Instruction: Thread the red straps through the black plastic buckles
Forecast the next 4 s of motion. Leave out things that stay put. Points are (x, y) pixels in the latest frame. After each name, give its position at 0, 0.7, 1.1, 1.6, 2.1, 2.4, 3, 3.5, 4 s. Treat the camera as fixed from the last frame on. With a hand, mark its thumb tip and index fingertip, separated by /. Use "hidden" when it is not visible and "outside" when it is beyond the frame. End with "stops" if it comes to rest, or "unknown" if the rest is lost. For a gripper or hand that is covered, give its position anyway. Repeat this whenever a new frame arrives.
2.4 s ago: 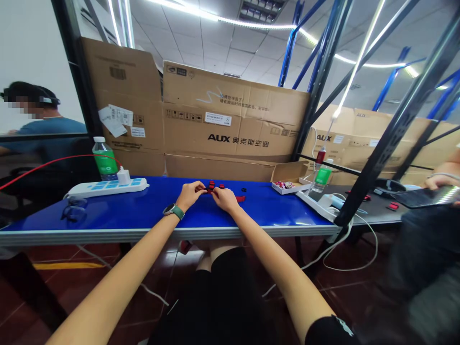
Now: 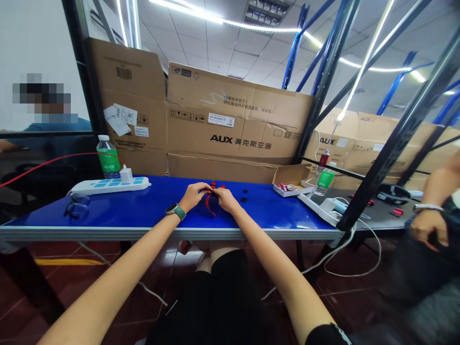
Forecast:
left hand: (209, 190)/(212, 192) (208, 190)/(209, 190) (208, 189)/(208, 188) (207, 188)/(207, 186) (202, 185)/(202, 184) (199, 183)/(199, 182) (213, 194)/(212, 190) (211, 192)/(209, 188) (205, 192)/(206, 194)
right hand: (217, 195)/(210, 196) (212, 190)/(215, 186) (214, 191)/(217, 184) (216, 188)/(220, 185) (216, 188)/(218, 189) (219, 188)/(215, 186) (215, 191)/(215, 193) (220, 192)/(218, 192) (223, 195)/(219, 197)

